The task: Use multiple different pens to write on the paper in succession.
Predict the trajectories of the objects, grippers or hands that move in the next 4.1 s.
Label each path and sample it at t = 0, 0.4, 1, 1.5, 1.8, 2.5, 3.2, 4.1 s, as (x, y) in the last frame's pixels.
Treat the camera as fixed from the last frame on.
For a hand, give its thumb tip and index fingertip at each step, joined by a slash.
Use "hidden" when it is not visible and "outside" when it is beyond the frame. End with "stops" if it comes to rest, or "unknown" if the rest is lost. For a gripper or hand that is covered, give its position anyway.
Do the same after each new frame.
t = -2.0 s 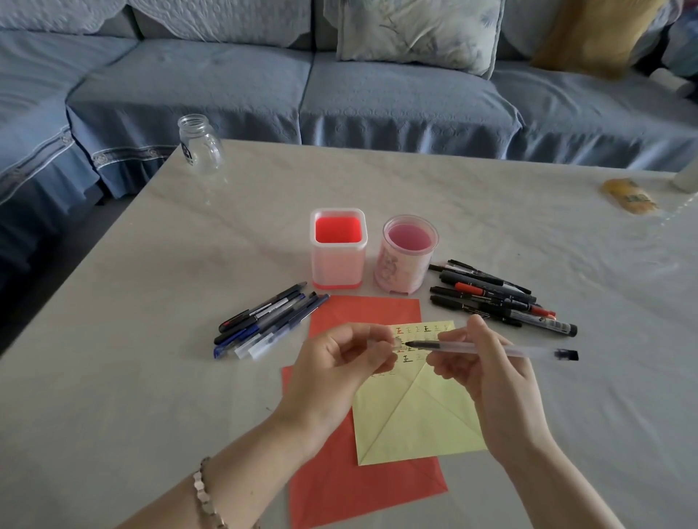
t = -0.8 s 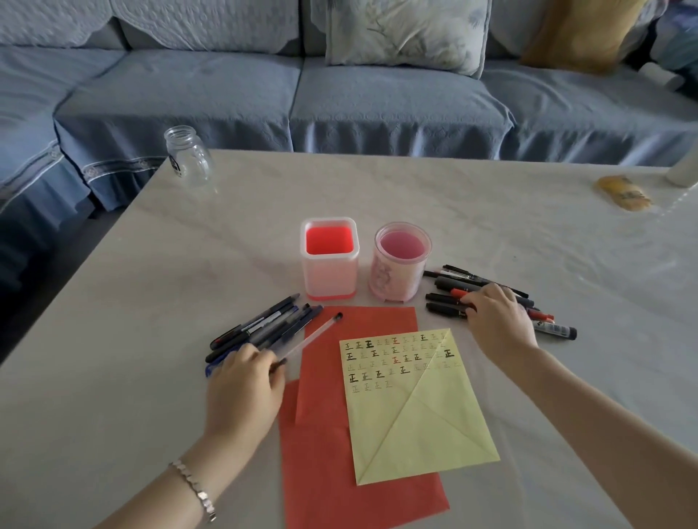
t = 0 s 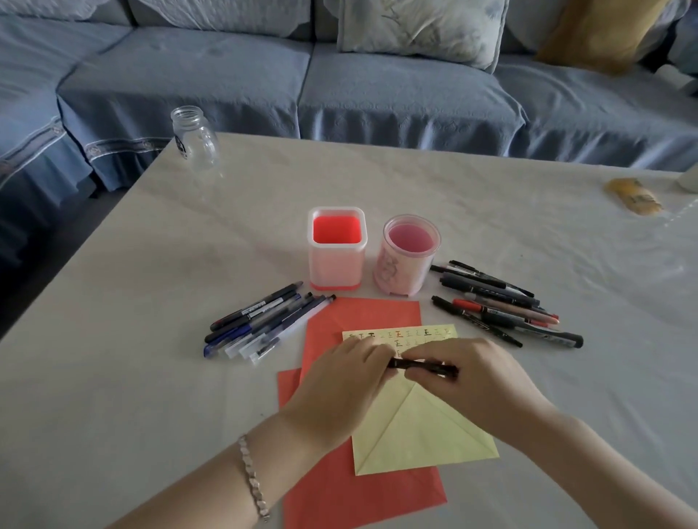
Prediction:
slim black felt-tip pen: (420, 366) (453, 355) (496, 384) (426, 400) (431, 387) (433, 355) stops
slim black pen cap: (390, 362) hidden hidden hidden (286, 355) stops
yellow paper envelope: (414, 398) (414, 398) (414, 398) (400, 394) (391, 391) stops
left hand: (395, 367)/(388, 368) (408, 369)/(411, 365) (373, 358)/(371, 366) (323, 373)/(325, 337) (373, 396)/(355, 351) (378, 403)/(361, 356) (381, 404)/(367, 356) (381, 403)/(369, 347)
right hand: (403, 371)/(392, 362) (391, 334)/(416, 364) (437, 345)/(434, 361) (381, 432)/(400, 368) (398, 371)/(399, 359) (400, 340)/(412, 367) (395, 346)/(407, 372) (399, 353)/(412, 373)

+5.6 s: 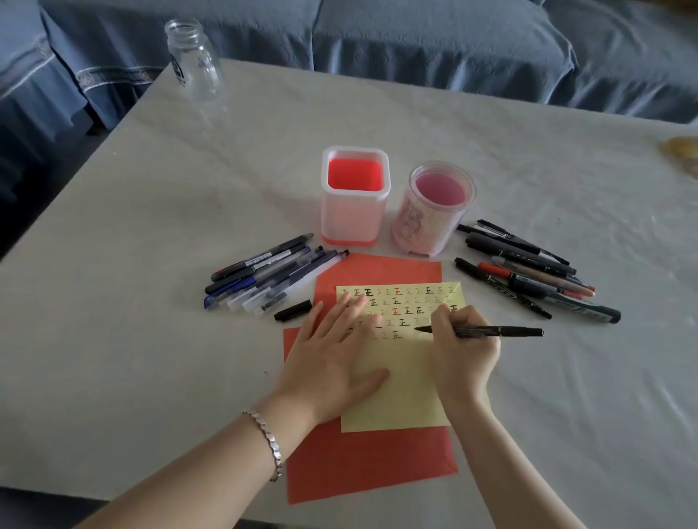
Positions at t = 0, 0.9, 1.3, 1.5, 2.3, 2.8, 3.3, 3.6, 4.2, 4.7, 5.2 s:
slim black felt-tip pen: (480, 330) (495, 337) (519, 342) (496, 347) (405, 316) (326, 276) (269, 255) (289, 247) (269, 260) stops
slim black pen cap: (293, 311) (351, 315) (388, 328) (399, 336) (333, 312) (300, 300) hidden hidden hidden hidden hidden
slim black felt-tip pen: (503, 288) (503, 288) (503, 288) (503, 288) (503, 288) (487, 288) (437, 310) (428, 318) (479, 323) (502, 333) (506, 340)
slim black pen cap: (469, 267) (469, 267) (469, 267) (469, 267) (469, 267) (455, 269) (409, 295) (395, 302) (418, 330) (343, 321) (290, 314)
left hand: (390, 361)/(380, 310) (361, 316)/(362, 310) (404, 333)/(407, 325) (417, 345)/(427, 340) (377, 323)/(391, 329) (336, 281)/(336, 305) (261, 256)/(258, 259) (292, 265)/(283, 257) (434, 333)/(440, 319) (381, 322)/(376, 329) (409, 366)/(402, 295)
right hand: (440, 307)/(443, 334) (476, 306)/(461, 326) (496, 301)/(480, 335) (476, 311)/(470, 349) (474, 303)/(473, 289) (484, 294)/(476, 274) (442, 321)/(427, 302) (433, 326)/(416, 308) (419, 298)/(436, 328) (467, 303)/(490, 335) (479, 317)/(455, 311)

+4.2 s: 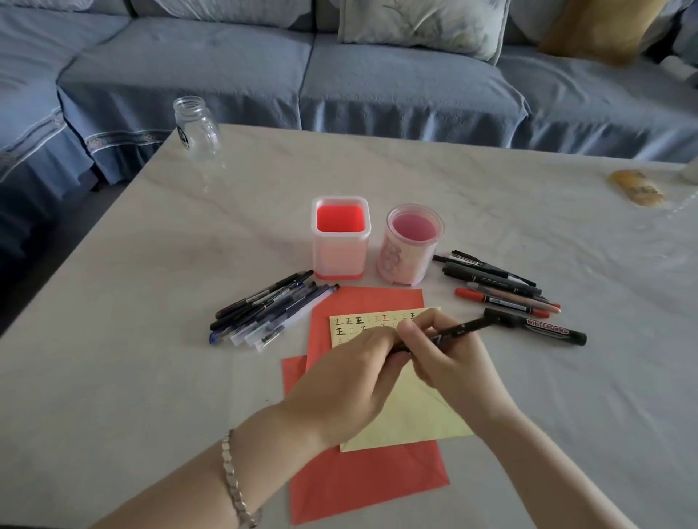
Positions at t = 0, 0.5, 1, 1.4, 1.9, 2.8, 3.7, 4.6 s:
slim black felt-tip pen: (442, 336) (464, 342) (471, 349) (437, 335) (423, 335) (420, 337) (425, 337) (428, 338)
slim black pen cap: (398, 348) (331, 346) (287, 345) stops
yellow paper envelope: (398, 378) (398, 378) (398, 377) (384, 377) stops
left hand: (410, 348)/(416, 338) (367, 344)/(364, 351) (396, 384)/(386, 321) (382, 389)/(371, 343) stops
right hand: (396, 320)/(411, 344) (440, 323)/(459, 348) (454, 336)/(432, 332) (416, 316)/(404, 325) (410, 321)/(417, 355) (406, 326)/(413, 354) (407, 329)/(418, 355) (412, 330)/(422, 356)

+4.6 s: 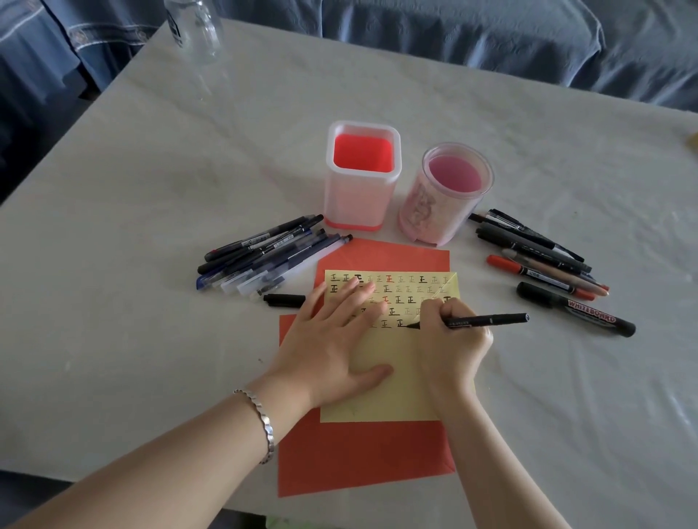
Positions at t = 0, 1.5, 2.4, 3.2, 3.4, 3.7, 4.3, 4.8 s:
slim black felt-tip pen: (467, 322) (502, 347) (517, 376) (276, 239) (273, 244) (269, 253) stops
slim black pen cap: (285, 301) (375, 331) hidden hidden hidden hidden hidden hidden
thick black whiteboard marker: (576, 309) (576, 309) (576, 309) (509, 325) (463, 328) (428, 336) (487, 335) (491, 345)
thick black marker cap: (537, 293) (537, 293) (537, 293) (479, 309) (432, 316) (389, 330) (419, 364) (423, 376)
left hand: (394, 363)/(385, 305) (400, 330)/(401, 325) (466, 362)/(461, 373) (250, 259)/(258, 246) (329, 268)/(322, 240) (416, 329)/(419, 332) (439, 355)/(456, 346) (461, 372)/(467, 356)
right hand: (434, 300)/(444, 332) (494, 310)/(467, 338) (451, 349)/(468, 371) (484, 319)/(482, 299) (438, 321)/(433, 291) (409, 345)/(411, 313) (425, 307)/(454, 341) (436, 343)/(467, 362)

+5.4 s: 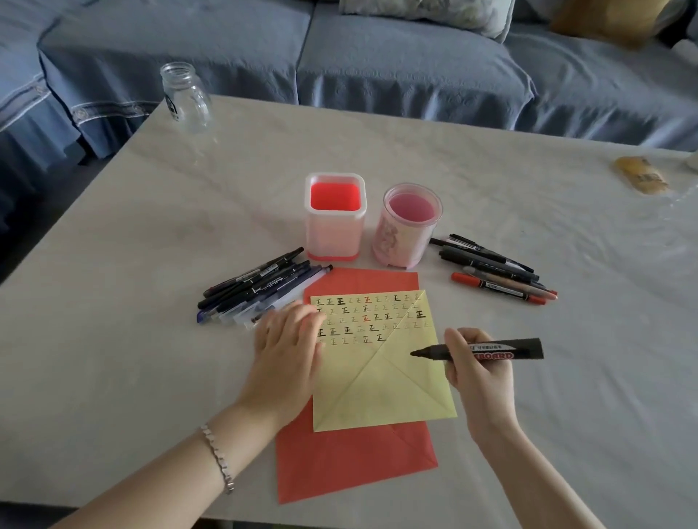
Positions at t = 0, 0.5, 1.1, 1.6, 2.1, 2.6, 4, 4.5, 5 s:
thick black whiteboard marker: (480, 350) (469, 330) (428, 321) (422, 323) (424, 322) (426, 322) (428, 322) (442, 332) (447, 343)
thick black marker cap: (320, 338) (280, 320) stops
left hand: (318, 340)/(320, 318) (374, 368)/(370, 312) (375, 370)/(364, 326) (374, 369)/(363, 324) (374, 368)/(365, 323) (375, 369)/(364, 323) (374, 368)/(364, 323) (350, 335)/(351, 333) (278, 350)/(284, 321)
right hand: (446, 332)/(446, 346) (427, 305)/(426, 322) (405, 314)/(415, 332) (398, 314)/(410, 333) (403, 314)/(414, 333) (404, 318)/(413, 334) (408, 320)/(419, 335) (410, 314)/(419, 328) (401, 326)/(415, 340)

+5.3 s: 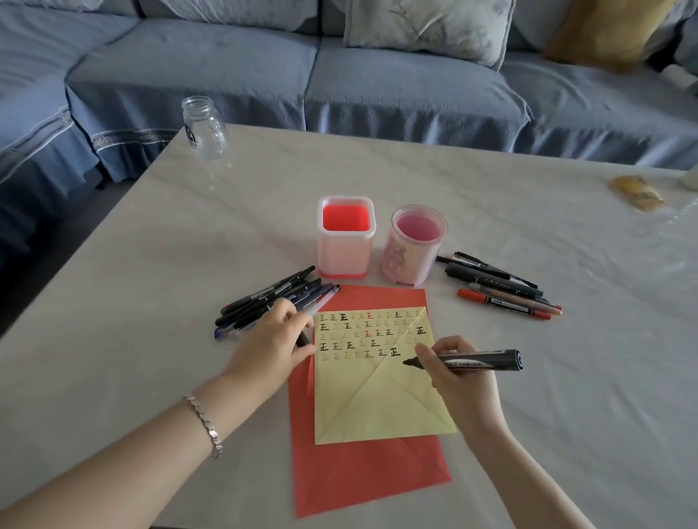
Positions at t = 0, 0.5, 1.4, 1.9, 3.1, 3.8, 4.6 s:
thick black whiteboard marker: (465, 361) (476, 343) (487, 357) (464, 357) (261, 270) stops
thick black marker cap: (302, 337) (362, 339) (411, 364) (413, 366) (235, 288) stops
red and black marker: (504, 304) (504, 304) (504, 304) (504, 304) (439, 330) (435, 345) (495, 347)
red marker cap: (471, 296) (471, 296) (471, 296) (471, 296) (413, 315) (380, 330) (340, 349)
left hand: (317, 340)/(310, 325) (386, 340)/(389, 317) (435, 368)/(420, 361) (427, 365)/(423, 374) (340, 315)/(337, 281) (397, 354)/(400, 366) (355, 350)/(348, 363)
right hand: (415, 345)/(433, 358) (484, 320)/(432, 330) (466, 336)/(463, 360) (432, 337)/(429, 367) (420, 319)/(404, 302) (390, 321)/(406, 346) (456, 316)/(478, 348)

